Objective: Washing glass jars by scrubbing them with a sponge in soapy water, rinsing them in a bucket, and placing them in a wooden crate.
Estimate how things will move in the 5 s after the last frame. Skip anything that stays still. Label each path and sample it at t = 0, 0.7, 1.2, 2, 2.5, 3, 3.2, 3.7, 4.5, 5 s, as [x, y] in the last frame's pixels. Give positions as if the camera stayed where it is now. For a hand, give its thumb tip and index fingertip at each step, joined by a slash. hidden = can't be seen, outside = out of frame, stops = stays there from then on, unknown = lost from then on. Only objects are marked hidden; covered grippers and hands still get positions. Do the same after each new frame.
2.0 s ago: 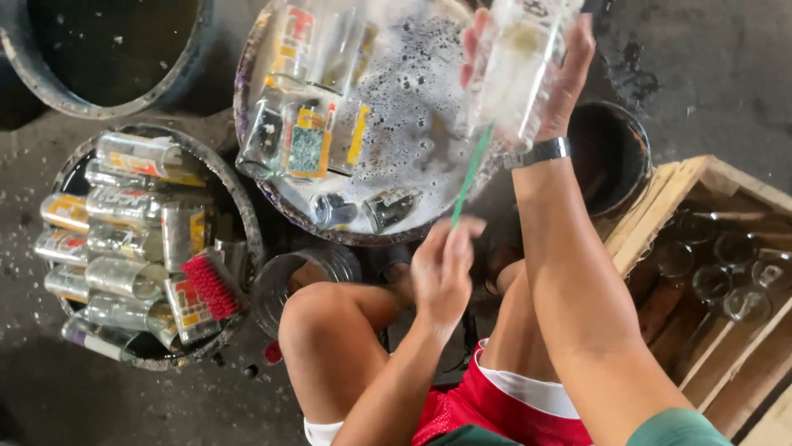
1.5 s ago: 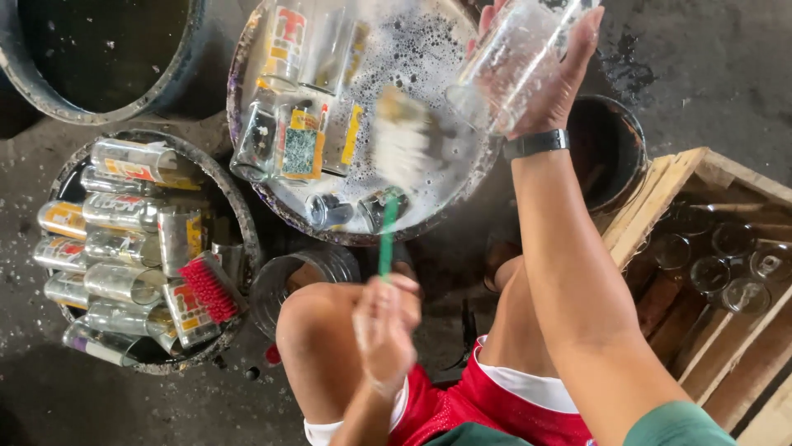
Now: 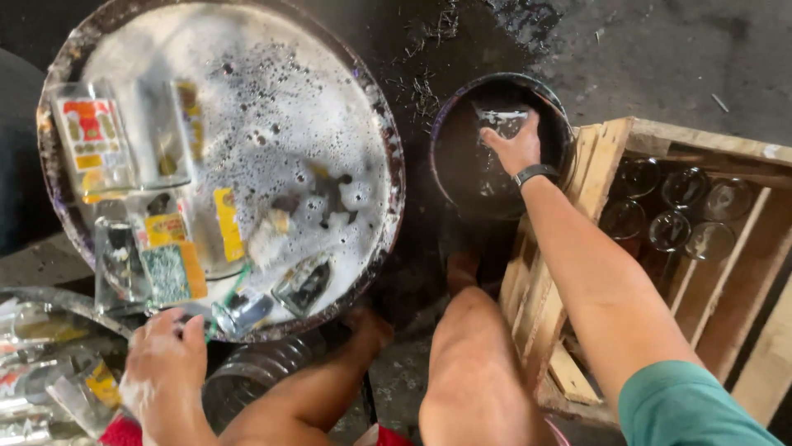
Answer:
clear glass jar: [501, 131] [482, 140] [488, 148] [488, 155] [489, 159] [489, 163] [489, 157] [484, 166] [489, 181] [495, 182]
left hand: [194, 317]/[178, 313] [469, 186]/[462, 156] [510, 139]/[472, 117] [447, 175]/[438, 168] [531, 149]/[478, 130] [461, 156]/[456, 138] [470, 154]/[467, 136] [455, 159]/[449, 148] [501, 142]/[491, 149] [479, 151]/[493, 143]
right hand: [484, 130]/[531, 109] [493, 142]/[473, 133] [483, 174]/[483, 176] [487, 178]/[490, 176] [499, 186]/[497, 190] [500, 178]/[505, 170] [502, 174]/[510, 163] [497, 179]/[504, 179] [501, 155]/[506, 150] [522, 146]/[537, 142]

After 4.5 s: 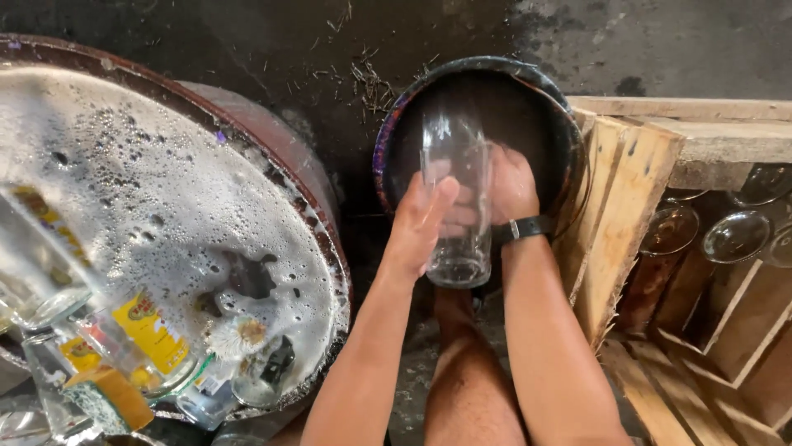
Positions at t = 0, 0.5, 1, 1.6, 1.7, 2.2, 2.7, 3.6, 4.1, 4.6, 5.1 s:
clear glass jar: [457, 204] [445, 252] [463, 357] [478, 443] [478, 443] [471, 411] [464, 427] [475, 421] [473, 405] [474, 407] [473, 395]
left hand: [452, 178]/[451, 167] [405, 230]/[442, 179] [482, 376]/[445, 250] outside/[495, 309] outside/[502, 307] outside/[462, 290] outside/[451, 308] outside/[462, 290] outside/[464, 280] outside/[462, 279] [475, 443]/[456, 274]
right hand: [474, 154]/[483, 139] [495, 154]/[520, 133] [646, 294]/[583, 263] [583, 424]/[559, 383] [572, 402]/[562, 372] [636, 307]/[626, 311] [580, 413]/[551, 404] [580, 381]/[561, 381] [574, 377]/[552, 373] [563, 375]/[547, 370] [572, 257]/[543, 260]

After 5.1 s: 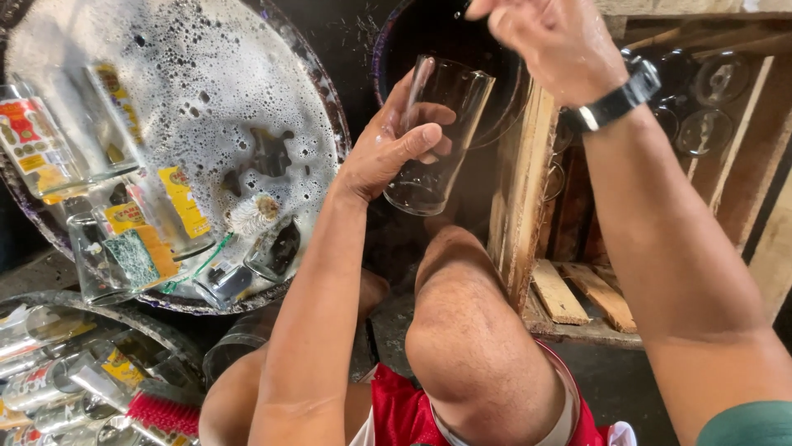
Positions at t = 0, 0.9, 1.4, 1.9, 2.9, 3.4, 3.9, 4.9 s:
clear glass jar: [438, 139] [399, 152] [420, 164] [429, 161] [387, 143] [490, 132] outside [590, 185]
left hand: [435, 127]/[426, 63] [392, 132]/[380, 89] [427, 149]/[401, 86] [446, 150]/[416, 83] [378, 120]/[356, 93] [522, 203]/[448, 62] [284, 264]/[251, 209] [225, 284]/[192, 240]
right hand: [493, 13]/[476, 18] [444, 53]/[420, 69] [464, 99]/[458, 116] [475, 103]/[469, 113] [453, 56]/[453, 52] [558, 180]/[484, 153] outside [581, 201]/[595, 165]

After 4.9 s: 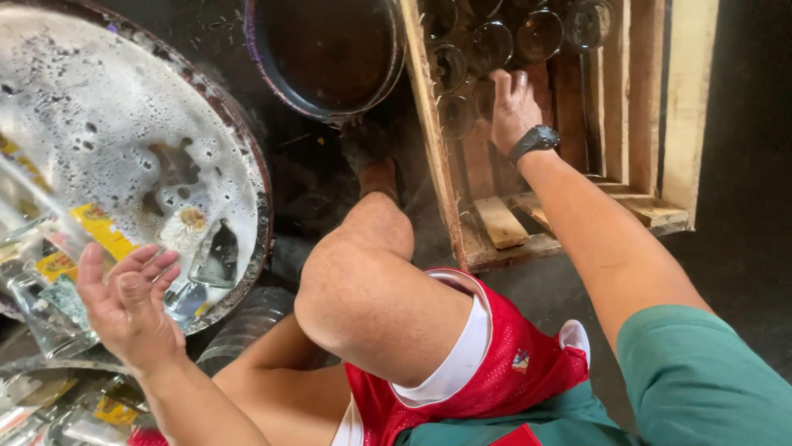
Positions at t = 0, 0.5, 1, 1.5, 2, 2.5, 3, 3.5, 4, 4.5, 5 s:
green and yellow sponge: [72, 297] [72, 297] [72, 297] [72, 297] [69, 300] [36, 306] [37, 325] stops
glass jar with yellow and red label: [97, 242] [97, 242] [97, 242] [97, 242] [97, 242] [97, 242] [97, 242] [88, 238] [64, 251] [29, 168] outside
left hand: [123, 275]/[92, 247] [109, 283]/[95, 253] [97, 306]/[104, 338] [110, 286]/[80, 261] [103, 316]/[89, 315] [74, 306]/[45, 324] [135, 240]/[45, 257] [130, 245]/[40, 255] [29, 266]/[87, 236] [24, 229]/[40, 201] [33, 323]/outside
right hand: [496, 120]/[494, 79] [512, 115]/[528, 65] [268, 158]/[253, 109] [14, 342]/outside outside outside outside outside outside/[7, 160] outside outside

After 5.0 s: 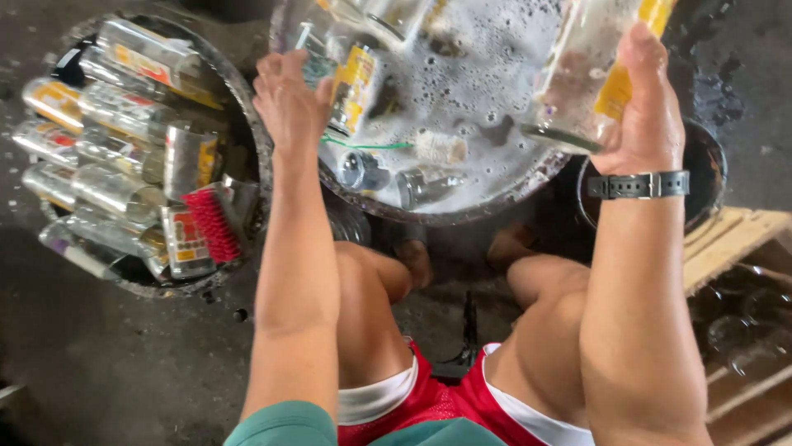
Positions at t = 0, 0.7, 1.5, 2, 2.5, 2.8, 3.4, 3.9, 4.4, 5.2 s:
glass jar with yellow and red label: [596, 68] [672, 64] [650, 51] [615, 59] [530, 94] [532, 77] [556, 79] [556, 88] [551, 88] [573, 77]
steel wool scrubber: hidden hidden [458, 115] [454, 107] [451, 79] [501, 117] [521, 90] [530, 58] [517, 119] [539, 142]
left hand: [325, 81]/[304, 57] [471, 152]/[483, 128] [435, 131]/[435, 148] [439, 106]/[454, 111] [452, 66]/[435, 33] [544, 143]/[546, 114] [506, 122]/[532, 85] [523, 67]/[525, 41] [522, 117]/[520, 92] [535, 148]/[542, 135]
right hand: [640, 34]/[630, 35] [747, 17]/outside [720, 11]/[671, 16] [694, 41]/[614, 13] [563, 69]/[533, 62] [527, 50]/[517, 54] [586, 38]/[560, 41] [586, 59]/[578, 52] [564, 72]/[562, 31] [608, 71]/[621, 43]

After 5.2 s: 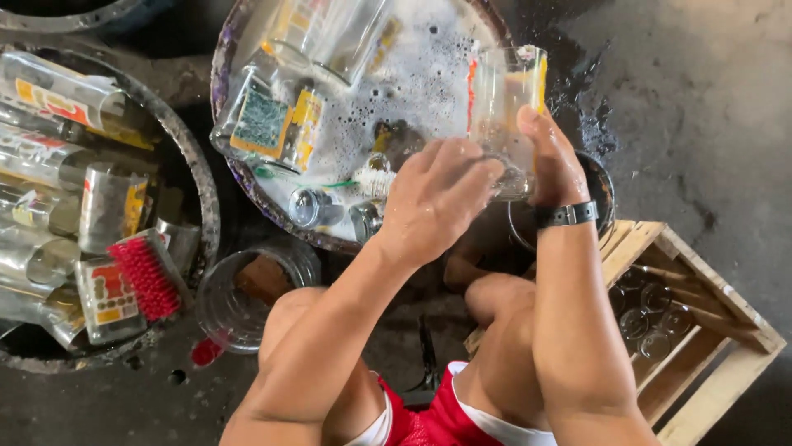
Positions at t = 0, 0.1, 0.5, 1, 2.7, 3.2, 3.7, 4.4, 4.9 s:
glass jar with yellow and red label: [506, 121] [497, 130] [503, 118] [487, 128] [504, 122] [485, 118] [484, 126] [484, 130] [473, 139]
steel wool scrubber: [495, 176] [466, 141] [485, 172] [447, 118] [486, 184] [466, 155] [451, 129] [454, 96] [407, 80]
left hand: [493, 182]/[496, 170] [471, 126]/[457, 173] [500, 188]/[486, 164] [449, 121]/[436, 129] [478, 184]/[481, 172] [447, 146]/[430, 161] [463, 141]/[460, 130] [463, 137]/[460, 128] [418, 90]/[413, 84]
right hand: [536, 118]/[539, 95] [516, 122]/[502, 88] [540, 101]/[490, 104] [506, 124]/[464, 134] [521, 115]/[503, 127] [511, 130]/[500, 96] [504, 136]/[496, 90] [513, 132]/[495, 111] [493, 141]/[461, 112]

